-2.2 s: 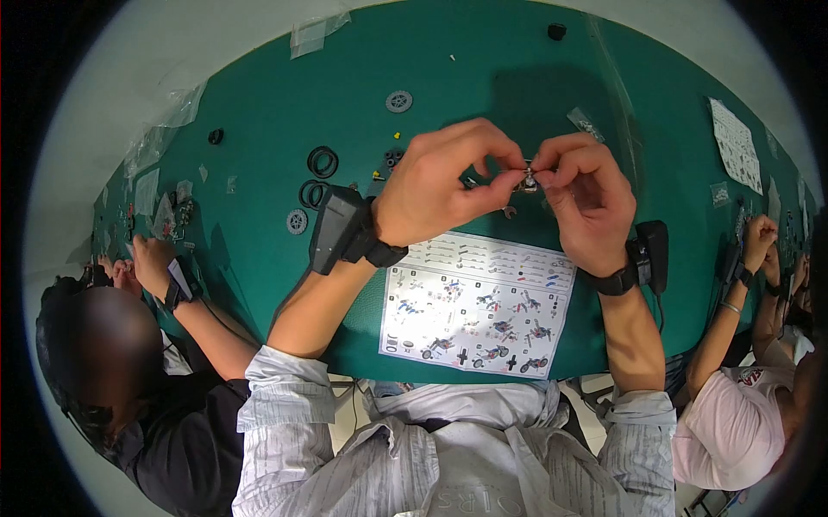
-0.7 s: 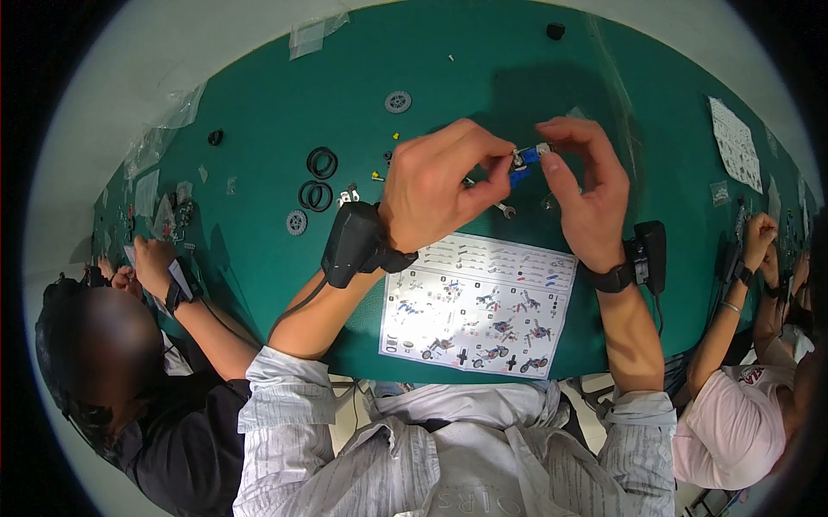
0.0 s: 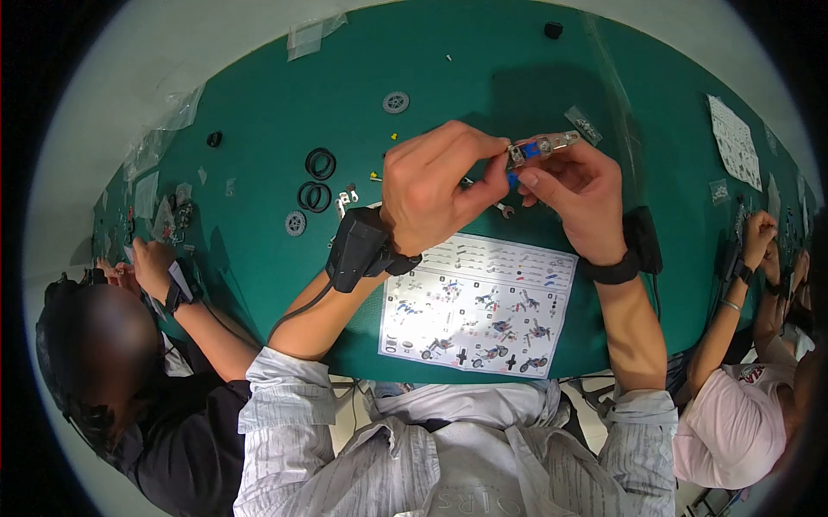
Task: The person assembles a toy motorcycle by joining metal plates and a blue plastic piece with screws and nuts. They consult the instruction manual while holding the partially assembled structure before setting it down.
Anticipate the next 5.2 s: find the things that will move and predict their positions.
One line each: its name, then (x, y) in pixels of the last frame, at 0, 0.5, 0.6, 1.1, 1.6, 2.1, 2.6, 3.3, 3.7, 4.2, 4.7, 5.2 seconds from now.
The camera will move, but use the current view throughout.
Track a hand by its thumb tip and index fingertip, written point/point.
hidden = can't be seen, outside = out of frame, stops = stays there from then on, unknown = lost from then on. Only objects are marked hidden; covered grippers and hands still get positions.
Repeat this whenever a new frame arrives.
toy motorcycle assembly of metal plates and blue plastic: (533, 151) (534, 151) (535, 151) (517, 148) (507, 150) (511, 159) (507, 162) (425, 87) (422, 90) (428, 95) (460, 123) (459, 160)
left hand: (489, 158)/(497, 146) (494, 161)/(502, 149) (495, 161)/(503, 150) (499, 165)/(496, 155) (500, 169)/(488, 171) (508, 171)/(511, 175) (503, 171)/(509, 183) (426, 96)/(441, 102) (425, 96)/(437, 106) (430, 101)/(442, 113) (464, 129)/(472, 146) (464, 170)/(473, 177)
right hand: (525, 174)/(524, 149) (519, 179)/(527, 148) (520, 179)/(528, 148) (532, 169)/(528, 142) (529, 168)/(519, 143) (535, 177)/(520, 153) (530, 175)/(513, 151) (514, 178)/(511, 169) (508, 169)/(505, 157) (477, 152)/(479, 150) (495, 150)/(493, 144) (478, 179)/(477, 170)

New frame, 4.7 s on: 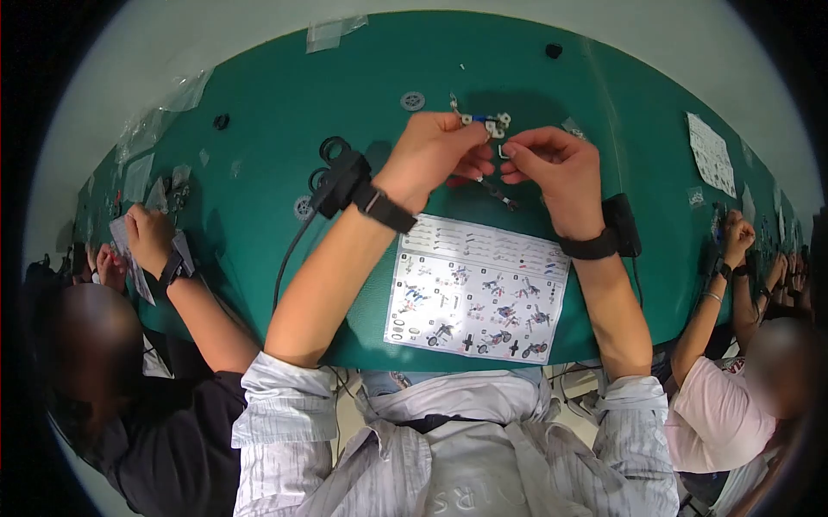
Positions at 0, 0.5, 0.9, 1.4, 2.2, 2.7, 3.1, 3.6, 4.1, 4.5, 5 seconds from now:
toy motorcycle assembly of metal plates and blue plastic: (481, 120) (478, 152) (484, 156) (482, 155) (477, 158) (478, 159) stops
left hand: (486, 125)/(490, 141) (483, 161)/(488, 169) (486, 163)/(490, 169) (486, 163)/(489, 170) (482, 166)/(485, 179) (484, 167)/(486, 181) (485, 168)/(487, 182) (483, 167)/(488, 181) (491, 169)/(492, 177) (486, 165)/(490, 174) (486, 167)/(490, 183)
right hand: (512, 144)/(510, 140) (495, 170)/(492, 163) (500, 164)/(501, 160) (500, 171)/(503, 159) (498, 175)/(499, 163) (497, 175)/(500, 164) (498, 176)/(502, 166) (499, 178)/(503, 166) (501, 175)/(508, 166) (510, 175)/(516, 166) (509, 181)/(510, 170)

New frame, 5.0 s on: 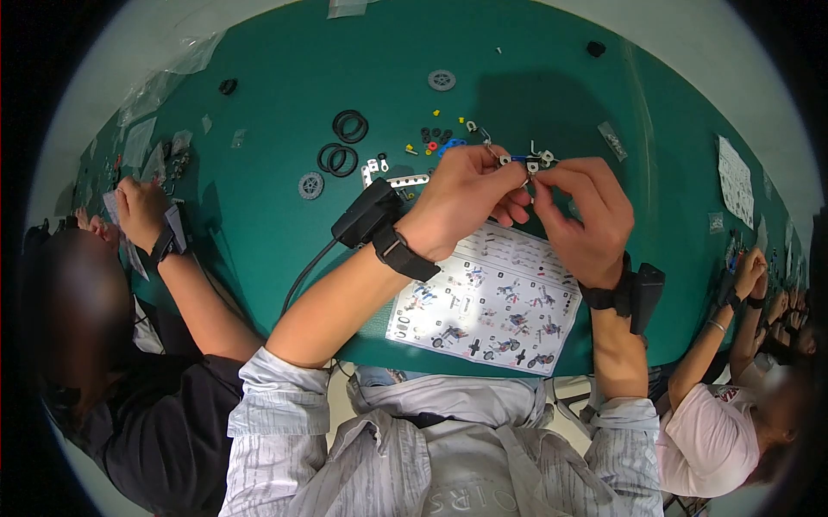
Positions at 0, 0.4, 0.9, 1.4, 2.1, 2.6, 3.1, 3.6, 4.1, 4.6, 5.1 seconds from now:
left hand: (522, 166)/(524, 183) (521, 167)/(522, 184) (520, 165)/(521, 183) (519, 166)/(518, 182) (520, 166)/(521, 184) (521, 166)/(522, 183) (523, 174)/(525, 185) (524, 173)/(526, 184) (515, 164)/(514, 170) (522, 177)/(527, 180) (524, 176)/(530, 172)
right hand: (546, 185)/(551, 175) (541, 190)/(544, 176) (537, 186)/(539, 172) (532, 183)/(537, 169) (535, 188)/(539, 177) (537, 187)/(543, 180) (530, 197)/(541, 196) (527, 205)/(534, 196) (547, 177)/(541, 158) stops

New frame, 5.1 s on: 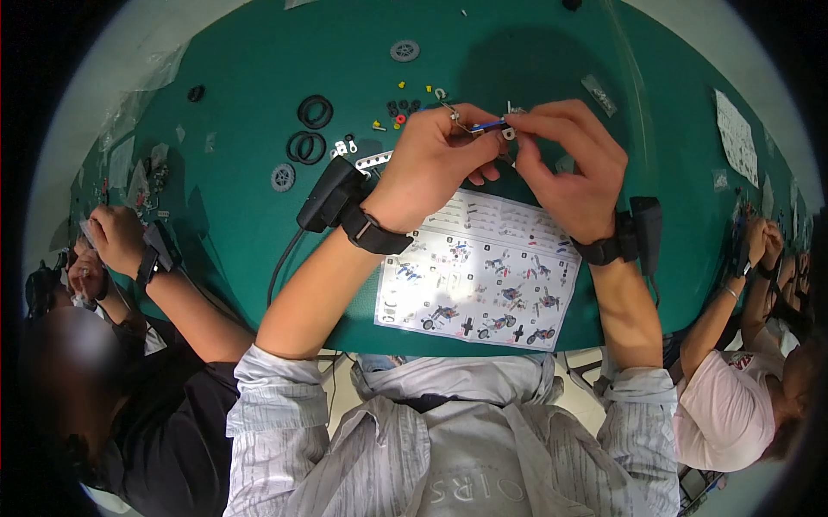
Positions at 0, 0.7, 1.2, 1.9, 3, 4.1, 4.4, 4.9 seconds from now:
left hand: (500, 139)/(507, 133) (490, 127)/(494, 123) (497, 130)/(504, 132) (500, 134)/(505, 137) (500, 134)/(498, 126) (493, 129)/(502, 137) stops

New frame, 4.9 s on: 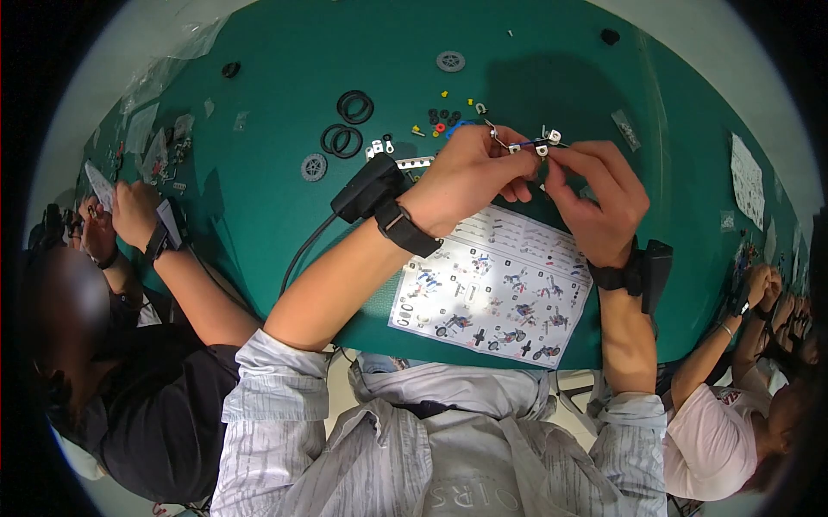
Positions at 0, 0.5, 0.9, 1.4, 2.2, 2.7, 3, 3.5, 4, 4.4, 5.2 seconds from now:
toy motorcycle assembly of metal plates and blue plastic: (529, 143) (529, 142) (529, 147) (533, 147) (539, 148) (558, 166) (553, 168) (549, 159) (546, 168) (543, 177) (563, 194)
left hand: (533, 160)/(536, 162) (535, 157)/(536, 159) (532, 164)/(525, 149) (544, 166)/(540, 150) (543, 158)/(548, 151) (546, 153)/(549, 145) (556, 188)/(555, 156) (547, 176)/(554, 152) (548, 194)/(543, 165) (549, 206)/(531, 173) (566, 225)/(546, 190)
right hand: (559, 165)/(560, 153) (550, 161)/(555, 151) (554, 163)/(558, 153) (555, 162)/(562, 153) (561, 162)/(561, 146) (560, 179)/(572, 158) (566, 183)/(576, 161) (569, 171)/(574, 154) (570, 181)/(581, 164) (570, 189)/(590, 177) (575, 217)/(598, 200)

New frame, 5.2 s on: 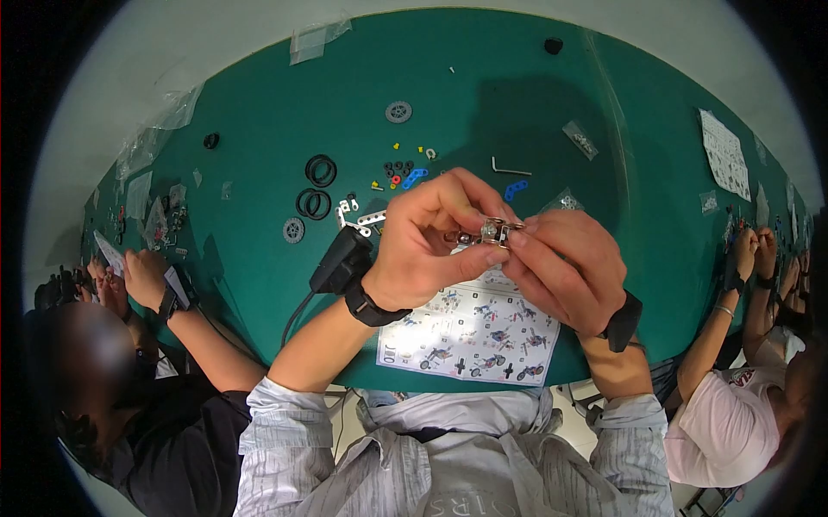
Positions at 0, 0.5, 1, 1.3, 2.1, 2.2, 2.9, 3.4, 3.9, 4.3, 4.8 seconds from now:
toy motorcycle assembly of metal plates and blue plastic: (489, 234) (491, 224) (493, 217) (494, 212) (495, 210) (495, 213) (500, 221) (499, 220) (500, 226) (494, 229) (493, 237)
left hand: (498, 260)/(471, 234) (502, 252)/(479, 225) (500, 245)/(484, 219) (500, 238)/(481, 214) (498, 236)/(478, 218) (496, 238)/(477, 218) (502, 251)/(485, 219) (502, 251)/(489, 219) (502, 258)/(484, 219) (499, 262)/(478, 224) (497, 271)/(479, 237)
right hand: (510, 250)/(517, 235) (514, 239)/(514, 226) (514, 232)/(522, 221) (515, 224)/(522, 216) (515, 227)/(518, 212) (515, 228)/(521, 213) (517, 234)/(526, 227) (521, 229)/(529, 226) (528, 237)/(545, 225) (524, 243)/(538, 234) (517, 247)/(533, 234)

